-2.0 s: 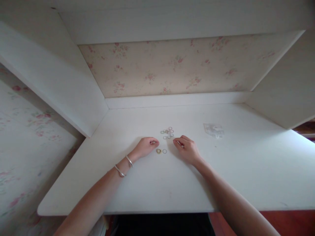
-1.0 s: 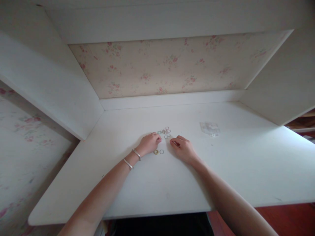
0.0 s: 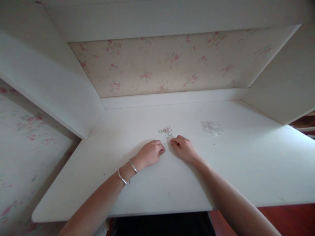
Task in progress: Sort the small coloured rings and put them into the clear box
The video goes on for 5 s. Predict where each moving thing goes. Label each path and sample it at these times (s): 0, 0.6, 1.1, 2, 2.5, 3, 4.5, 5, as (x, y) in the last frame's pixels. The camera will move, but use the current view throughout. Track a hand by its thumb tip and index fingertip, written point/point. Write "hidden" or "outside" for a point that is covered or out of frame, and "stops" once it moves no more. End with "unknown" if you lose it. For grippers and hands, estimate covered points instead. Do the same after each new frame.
small blue ring: (167, 136) (167, 137) (166, 145) (162, 151) (162, 151) (162, 151) hidden hidden
small blue ring: (170, 134) (170, 134) (170, 134) (170, 134) (170, 137) (167, 145) (164, 149) (162, 150)
left hand: (163, 151)/(163, 154) (149, 139)/(150, 139) (149, 141)/(150, 141) stops
right hand: (173, 142)/(170, 144) (170, 141)/(168, 141) (169, 146)/(167, 147) (168, 145)/(166, 146) (172, 140)/(170, 139) (169, 145)/(168, 146) stops

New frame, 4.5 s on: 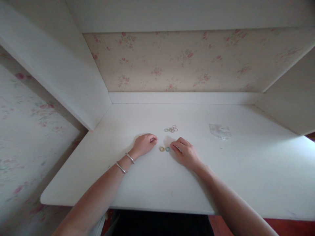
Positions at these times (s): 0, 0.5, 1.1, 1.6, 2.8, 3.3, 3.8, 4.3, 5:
small pink ring: hidden (171, 131) (170, 130) (170, 131) (174, 150) stops
small blue ring: (176, 130) (176, 130) (176, 130) (176, 130) (176, 130) (176, 130) (177, 129) (176, 131) (169, 149)
left hand: (156, 141)/(157, 141) (156, 140)/(156, 141) (156, 140)/(157, 141) (156, 141)/(157, 141) (156, 141)/(157, 141) (156, 140)/(156, 140) (177, 132)/(177, 132) (176, 132)/(176, 134) (168, 148)/(169, 150)
right hand: (174, 146)/(171, 147) (174, 144)/(172, 146) (174, 132)/(171, 130) (172, 132)/(170, 130) (177, 152)/(176, 154) (177, 150)/(173, 152) (183, 142)/(179, 142) stops

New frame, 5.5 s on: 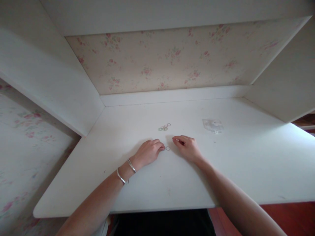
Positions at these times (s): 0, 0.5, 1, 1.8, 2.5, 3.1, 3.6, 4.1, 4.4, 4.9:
small green ring: (160, 129) (160, 129) (160, 130) (167, 132) (174, 148) stops
small green ring: hidden hidden hidden hidden (164, 129) (164, 129) (163, 129) (165, 130) (166, 131) (173, 148)
left hand: (164, 148)/(164, 150) (151, 137)/(151, 138) (148, 138)/(150, 139) (148, 139)/(150, 139) stops
right hand: (175, 140)/(172, 140) (175, 140)/(172, 140) (163, 133)/(161, 132) (169, 132)/(167, 134) (177, 148)/(174, 149) (174, 139)/(172, 140) (165, 130)/(164, 131) (167, 131)/(165, 132) (168, 131)/(167, 132) (177, 148)/(174, 149)

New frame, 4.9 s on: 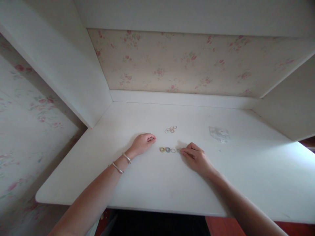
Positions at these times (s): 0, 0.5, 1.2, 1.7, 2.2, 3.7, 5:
small green ring: (166, 131) (166, 131) (167, 131) (171, 136) (180, 150) stops
small pink ring: (172, 131) (172, 131) (172, 131) (172, 131) (172, 131) (171, 131) (173, 150)
left hand: (155, 140)/(156, 140) (156, 140)/(156, 139) (167, 135)/(167, 133) (171, 137)/(170, 139) (181, 149)/(180, 152) (159, 140)/(160, 142) (159, 141)/(160, 142)
right hand: (184, 151)/(180, 152) (181, 153)/(178, 154) (190, 146)/(185, 146) (190, 146)/(186, 146) (191, 147)/(186, 146) (174, 133)/(171, 132) (178, 153)/(174, 152)

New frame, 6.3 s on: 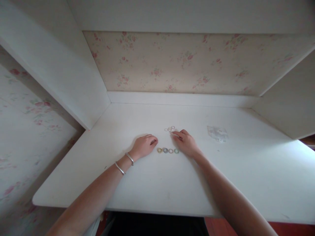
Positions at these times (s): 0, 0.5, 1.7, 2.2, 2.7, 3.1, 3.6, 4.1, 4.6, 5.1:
small green ring: (172, 134) (176, 138) (177, 151) stops
small pink ring: (166, 130) (166, 130) (166, 130) (167, 130) (171, 145) (172, 151) stops
small pink ring: hidden hidden (172, 128) (172, 128) (172, 128) (172, 128) (172, 128) (172, 128) (170, 129) (170, 135)
left hand: (157, 142)/(158, 143) (156, 142)/(157, 143) (159, 137)/(160, 138) (167, 131)/(167, 133) (172, 145)/(171, 147) (173, 149)/(172, 151) (173, 150)/(172, 152) (159, 135)/(159, 136) stops
right hand: (175, 137)/(172, 134) (178, 139)/(176, 141) (182, 141)/(179, 142) (184, 139)/(181, 140) (183, 140)/(180, 140) (182, 140)/(179, 141) (182, 140)/(179, 141) (180, 141)/(177, 141) (171, 130)/(169, 129) (171, 136)/(170, 137)

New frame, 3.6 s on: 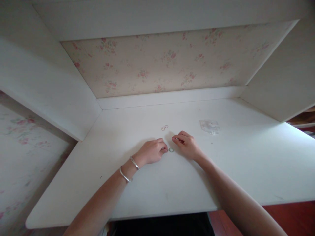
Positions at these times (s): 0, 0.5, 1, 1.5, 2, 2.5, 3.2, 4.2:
small pink ring: (163, 129) (163, 129) (162, 130) (163, 135) (165, 136) (164, 150) (165, 151) hidden
small pink ring: (164, 128) (164, 128) (163, 129) (163, 134) (164, 136) (164, 136) (164, 136) (167, 150)
left hand: (167, 150)/(167, 152) (151, 137)/(152, 137) (151, 137)/(152, 137) (151, 138)/(153, 138) (152, 138)/(153, 138) (151, 138)/(153, 138) (159, 138)/(160, 138) (167, 150)/(167, 152)
right hand: (174, 139)/(172, 140) (173, 139)/(170, 140) (164, 129)/(162, 129) (164, 136)/(164, 137) (166, 135)/(166, 137) (166, 146)/(166, 149) (170, 139)/(170, 141) (175, 136)/(173, 137)

